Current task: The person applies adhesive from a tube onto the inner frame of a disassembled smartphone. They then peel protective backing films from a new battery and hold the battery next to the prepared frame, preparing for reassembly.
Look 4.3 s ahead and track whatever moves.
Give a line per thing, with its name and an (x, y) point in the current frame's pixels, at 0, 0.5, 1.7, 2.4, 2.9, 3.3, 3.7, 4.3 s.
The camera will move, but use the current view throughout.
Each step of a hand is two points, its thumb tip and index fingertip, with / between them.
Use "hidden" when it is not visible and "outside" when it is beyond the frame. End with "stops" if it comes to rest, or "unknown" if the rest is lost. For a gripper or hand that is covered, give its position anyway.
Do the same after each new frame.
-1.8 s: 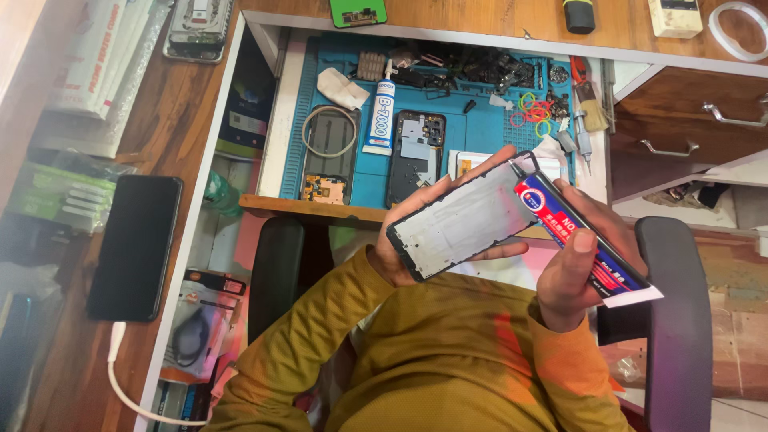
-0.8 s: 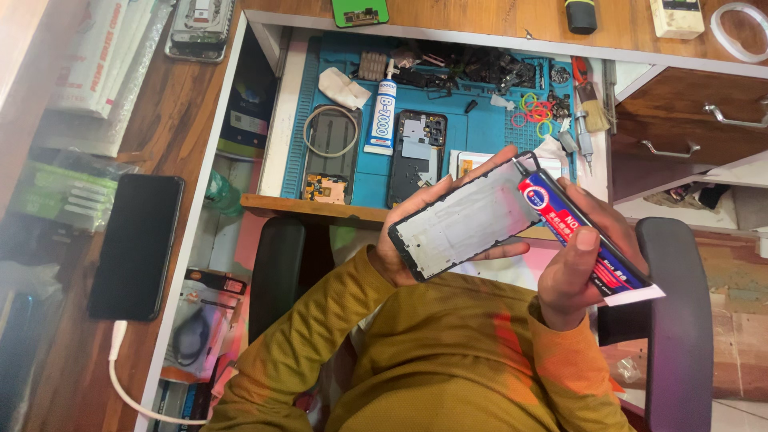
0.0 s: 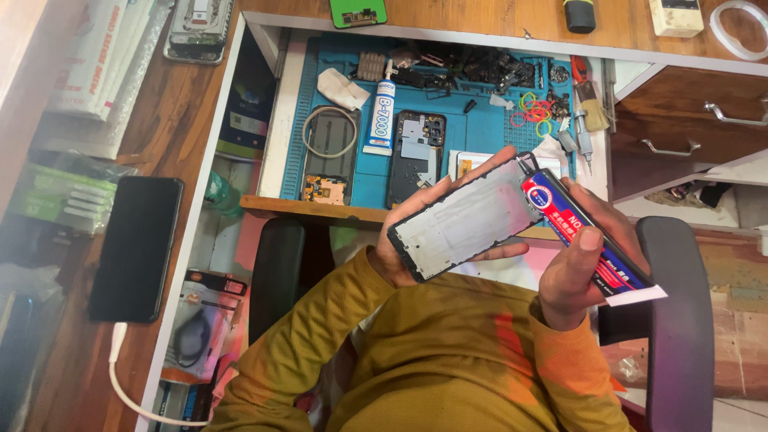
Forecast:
right hand: (591, 230)/(583, 194) (591, 229)/(584, 192) (601, 230)/(591, 191) stops

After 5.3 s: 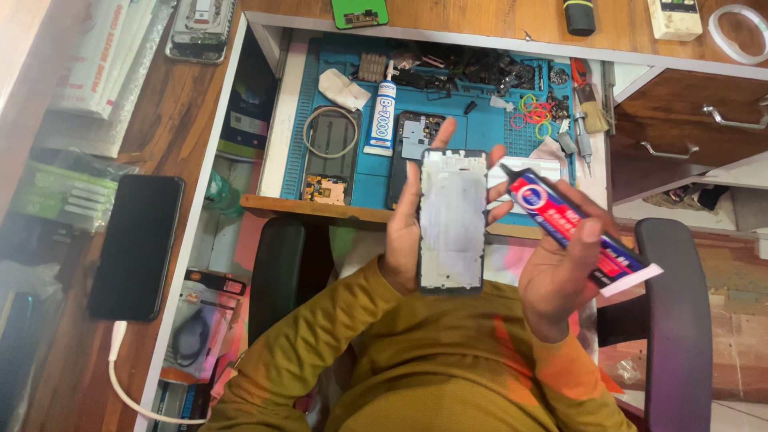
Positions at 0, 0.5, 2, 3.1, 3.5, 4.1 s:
black and silver smartphone frame: (452, 221) (467, 241) stops
red and blue adhesive tube: (576, 230) (532, 244) (527, 246) (535, 246) stops
left hand: (402, 159)/(449, 118) (419, 183)/(469, 137) (422, 188)/(469, 142) stops
right hand: (600, 229)/(579, 194) (533, 243)/(522, 203) (527, 243)/(519, 203) (535, 242)/(529, 201) stops

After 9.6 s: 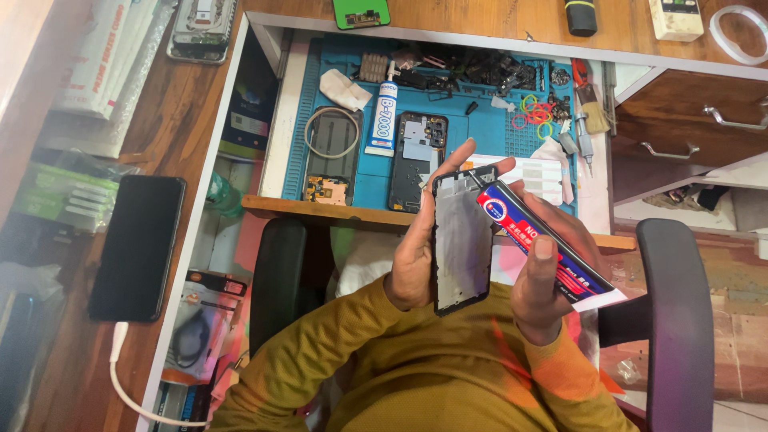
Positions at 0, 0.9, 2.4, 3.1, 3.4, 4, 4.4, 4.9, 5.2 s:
right hand: (544, 240)/(536, 201) (545, 237)/(538, 197) (547, 234)/(539, 194) (553, 230)/(546, 193) (549, 235)/(543, 197) (552, 231)/(545, 195) stops

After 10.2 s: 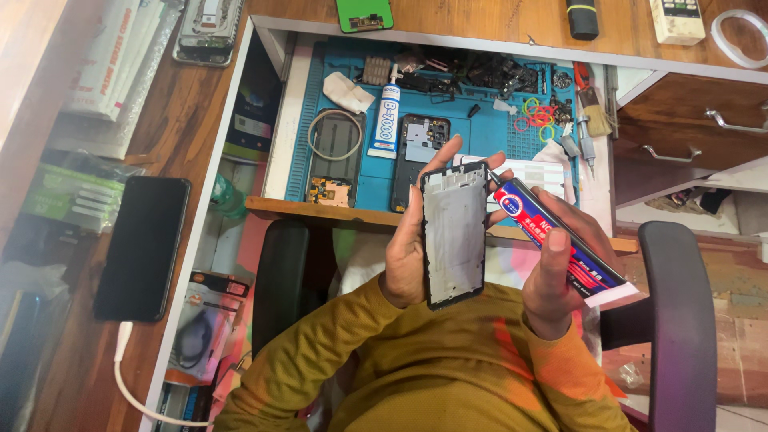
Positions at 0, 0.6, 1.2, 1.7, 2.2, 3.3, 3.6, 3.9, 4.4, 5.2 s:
black and silver smartphone frame: (455, 234) (453, 231) (506, 226) (521, 239) (513, 250) (465, 213) stops
red and blue adhesive tube: (559, 241) (583, 210) (569, 193) (623, 182) (659, 165) (494, 267) (491, 267) (494, 264) stops
left hand: (405, 183)/(455, 137) (402, 182)/(447, 131) (484, 278)/(446, 147) (464, 179)/(538, 186) (460, 178)/(549, 189) (416, 170)/(482, 153) stops
right hand: (558, 231)/(552, 197) (624, 212)/(590, 185) (611, 196)/(567, 169) (693, 186)/(589, 171) (731, 167)/(642, 148) (478, 263)/(478, 227) (474, 263)/(473, 226) (479, 256)/(477, 223) stops

